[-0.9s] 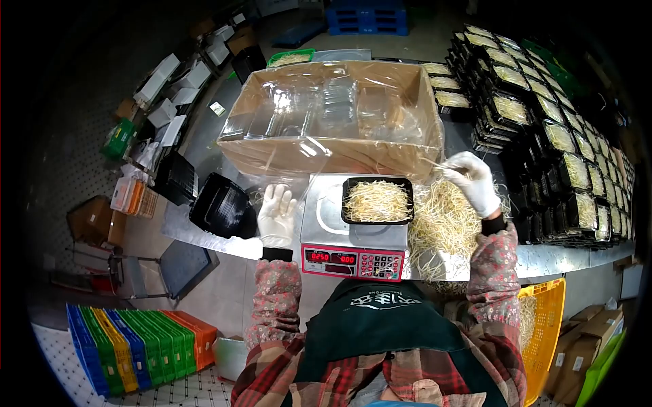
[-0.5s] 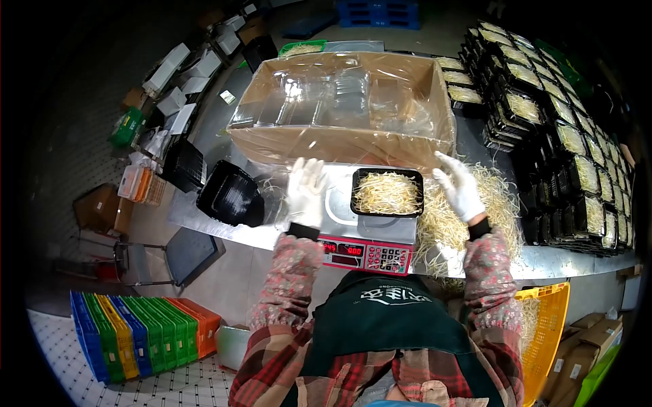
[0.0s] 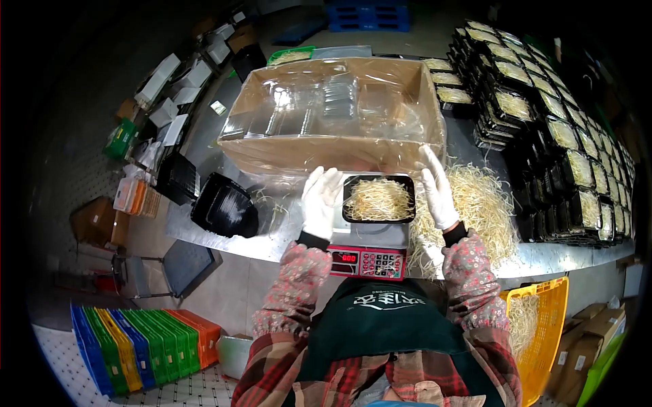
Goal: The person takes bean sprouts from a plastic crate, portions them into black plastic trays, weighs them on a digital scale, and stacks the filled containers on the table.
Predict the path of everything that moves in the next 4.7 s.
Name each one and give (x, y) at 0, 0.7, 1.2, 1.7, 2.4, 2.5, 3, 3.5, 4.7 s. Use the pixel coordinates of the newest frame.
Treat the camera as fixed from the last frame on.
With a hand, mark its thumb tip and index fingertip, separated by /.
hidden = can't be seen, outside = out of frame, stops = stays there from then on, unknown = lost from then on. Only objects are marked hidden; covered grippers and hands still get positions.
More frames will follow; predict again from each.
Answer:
black plastic tray of bean sprouts: (379, 199) (379, 200) (379, 202) (379, 200) (400, 209) (419, 215) (415, 216) (455, 194) (512, 102)
left hand: (319, 179)/(323, 169) (348, 184)/(347, 179) (350, 188)/(352, 181) (349, 219)/(348, 217) (410, 224)/(406, 206) (427, 228)/(421, 208) (424, 227)/(410, 208) (467, 183)/(453, 172) (385, 206)/(382, 199)
right hand: (415, 176)/(424, 150) (404, 178)/(404, 174) (402, 179)/(402, 181) (411, 216)/(417, 214) (443, 214)/(447, 211) (451, 210)/(455, 206) (476, 164)/(476, 158) (494, 173)/(499, 174) (501, 200)/(507, 191)

